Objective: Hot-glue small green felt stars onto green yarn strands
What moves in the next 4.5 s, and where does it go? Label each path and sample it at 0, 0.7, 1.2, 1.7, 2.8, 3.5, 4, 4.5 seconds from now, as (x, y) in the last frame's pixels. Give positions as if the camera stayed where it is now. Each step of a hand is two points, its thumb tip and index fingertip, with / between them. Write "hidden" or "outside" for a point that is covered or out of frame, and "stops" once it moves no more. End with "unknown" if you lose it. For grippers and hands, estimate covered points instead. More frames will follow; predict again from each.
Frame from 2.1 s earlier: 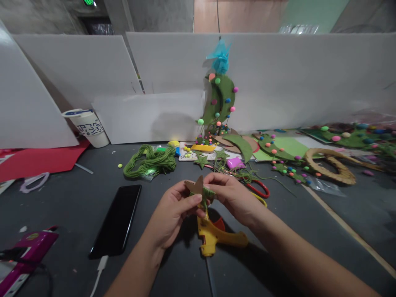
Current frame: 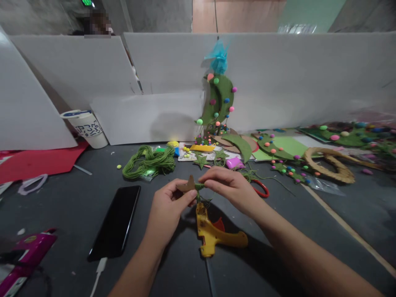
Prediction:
cardboard star partly wrapped in green yarn: (191, 186) (189, 186) (187, 183) (198, 201) (196, 199) (168, 188) (179, 196) (183, 198)
yellow hot glue gun: (212, 235) (212, 235) (212, 235) (212, 235) (212, 235) (205, 232) (220, 211) (220, 215)
loose green yarn strand: (247, 176) (248, 176) (245, 176) (248, 174) (234, 175) (218, 176) stops
right hand: (206, 184)/(202, 186) (206, 184)/(200, 180) (201, 194)/(197, 198) (209, 197)/(208, 202) (206, 198)/(205, 203) (227, 245)/(216, 234) (215, 224)/(221, 225) (212, 222)/(220, 228)

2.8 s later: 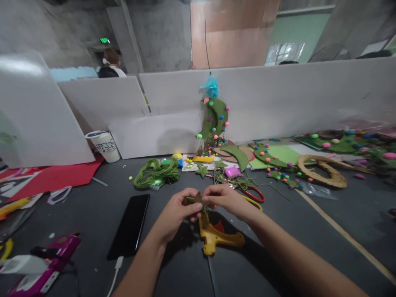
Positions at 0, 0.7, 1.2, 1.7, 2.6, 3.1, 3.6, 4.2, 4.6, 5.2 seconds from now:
cardboard star partly wrapped in green yarn: (197, 200) (174, 194) (183, 201) (187, 202) (187, 202) (184, 201) (184, 201) (178, 195) (177, 195) (182, 198)
yellow hot glue gun: (213, 236) (207, 233) (217, 211) (217, 215) (216, 215) (217, 213) (210, 220) (198, 231) stops
loose green yarn strand: (226, 181) (215, 183) (216, 180) (216, 182) (215, 182) (215, 181) (215, 181) (211, 182) (212, 181) (214, 178)
left hand: (204, 206)/(202, 202) (181, 194)/(176, 193) (187, 201)/(185, 201) (192, 204)/(191, 206) (192, 204)/(190, 205) (191, 203)/(189, 204) (189, 202)/(187, 204) (183, 199)/(180, 198) (182, 199)/(181, 197) (187, 200)/(184, 201)
right hand: (204, 200)/(204, 205) (225, 243)/(216, 235) (213, 222)/(218, 223) (211, 221)/(218, 227) stops

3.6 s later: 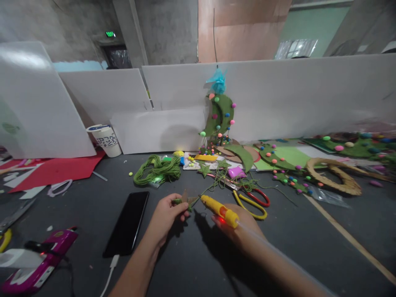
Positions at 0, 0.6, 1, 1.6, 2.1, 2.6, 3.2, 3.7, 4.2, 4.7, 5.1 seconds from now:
cardboard star partly wrapped in green yarn: (184, 200) (178, 195) (177, 194) (182, 198) (189, 204) (193, 214) (190, 207) (188, 204) (183, 200) (184, 199) (191, 193)
yellow hot glue gun: (211, 225) (199, 237) stops
left hand: (190, 203)/(187, 204) (184, 199)/(180, 198) (182, 199)/(182, 196) (187, 200)/(185, 200) (190, 210)/(192, 209) (200, 221)/(199, 220) (196, 214)/(194, 212) (195, 211)/(195, 206) (190, 204)/(189, 198) (190, 202)/(187, 197) (193, 199)/(193, 194)

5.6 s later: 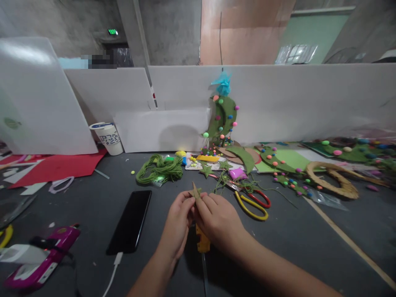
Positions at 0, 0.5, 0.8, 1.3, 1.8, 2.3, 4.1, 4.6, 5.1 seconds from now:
cardboard star partly wrapped in green yarn: (196, 194) (193, 194) (187, 191) (179, 191) (182, 196) (190, 204) (188, 201) (169, 189) (198, 201)
yellow hot glue gun: (203, 238) (203, 238) (203, 238) (203, 232) (216, 210) (216, 208) (215, 208) (207, 227) (206, 242)
left hand: (196, 198)/(198, 194) (194, 196)/(197, 199) (189, 193)/(189, 197) (186, 193)/(185, 193) (188, 198)/(186, 202) (196, 206)/(196, 212) (194, 203)/(194, 208) (175, 191)/(174, 193) (201, 204)/(202, 206)
right hand: (197, 208)/(196, 211) (199, 212)/(192, 203) (198, 212)/(191, 202) (226, 238)/(215, 232) (210, 221)/(213, 222) (211, 214)/(209, 214) (208, 215)/(210, 216) (215, 240)/(214, 236) (213, 208)/(208, 204)

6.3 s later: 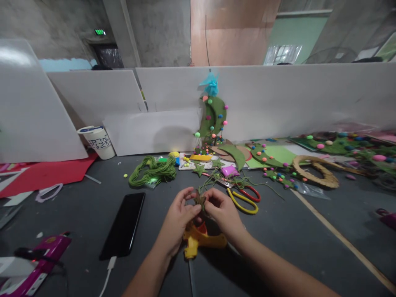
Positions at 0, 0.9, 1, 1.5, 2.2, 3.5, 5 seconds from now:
cardboard star partly wrapped in green yarn: (199, 200) (193, 203) (192, 202) (190, 205) (197, 209) (196, 209) (187, 204)
loose green yarn strand: (212, 181) (213, 180) (213, 181) (215, 180) (215, 180) (217, 178) (209, 196)
left hand: (200, 205)/(196, 191) (194, 201)/(191, 201) (194, 200)/(189, 201) (195, 206)/(189, 204) (202, 214)/(196, 209) (200, 214)/(194, 209) (192, 206)/(187, 202)
right hand: (204, 204)/(206, 205) (202, 203)/(201, 207) (203, 204)/(200, 207) (203, 207)/(202, 211) (206, 208)/(208, 210) (208, 205)/(208, 209) (210, 210)/(202, 203)

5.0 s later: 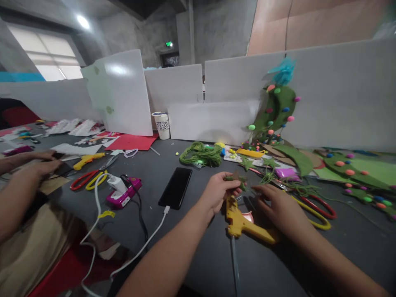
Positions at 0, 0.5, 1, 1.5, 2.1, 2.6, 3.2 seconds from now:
cardboard star partly wrapped in green yarn: (238, 181) (243, 182) (241, 182) (239, 186) (237, 190) hidden hidden
black smartphone with white cable: (176, 187) (176, 187) (176, 187) (176, 183) (173, 182) (172, 172) (169, 174)
loose green yarn strand: (265, 179) (275, 178) (275, 176) (265, 179) (254, 183) stops
left hand: (243, 184)/(236, 179) (250, 186)/(244, 181) (246, 185)/(240, 180) unknown
right hand: (258, 198)/(250, 189) (254, 194)/(249, 192) (255, 195)/(251, 198) (156, 191)/(176, 177) (163, 198)/(177, 180) (166, 178)/(171, 172) (159, 190)/(167, 174)

